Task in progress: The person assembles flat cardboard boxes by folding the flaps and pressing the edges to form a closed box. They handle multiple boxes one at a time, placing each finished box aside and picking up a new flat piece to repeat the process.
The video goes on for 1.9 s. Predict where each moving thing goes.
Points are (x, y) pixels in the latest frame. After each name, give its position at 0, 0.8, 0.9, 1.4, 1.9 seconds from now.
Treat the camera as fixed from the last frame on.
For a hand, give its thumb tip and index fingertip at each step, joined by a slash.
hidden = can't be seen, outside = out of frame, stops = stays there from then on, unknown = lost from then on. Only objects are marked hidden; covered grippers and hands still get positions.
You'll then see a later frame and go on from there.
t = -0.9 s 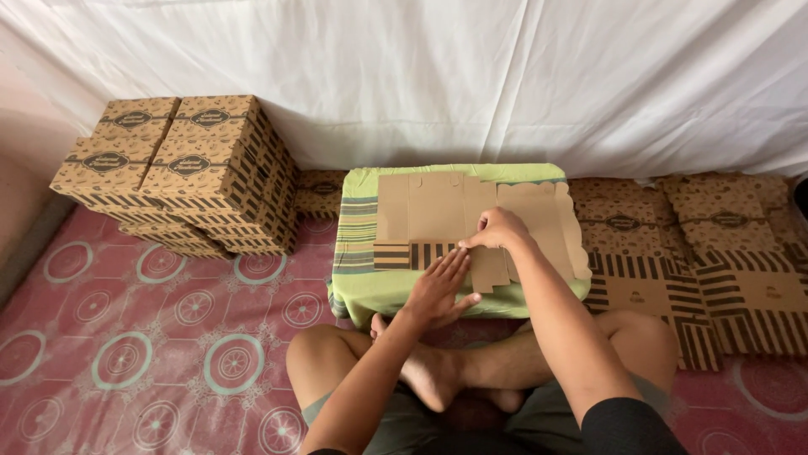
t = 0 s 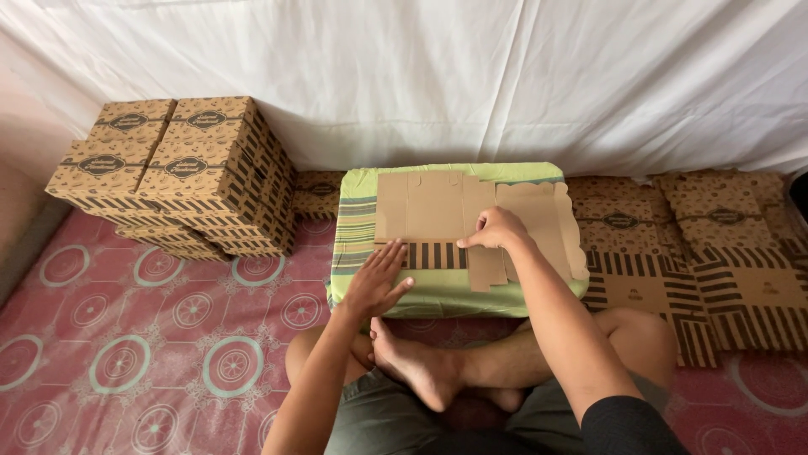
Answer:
left hand: (418, 283)/(407, 248) (494, 310)/(491, 264) (487, 309)/(485, 265) (434, 283)/(427, 247) (422, 272)/(387, 241)

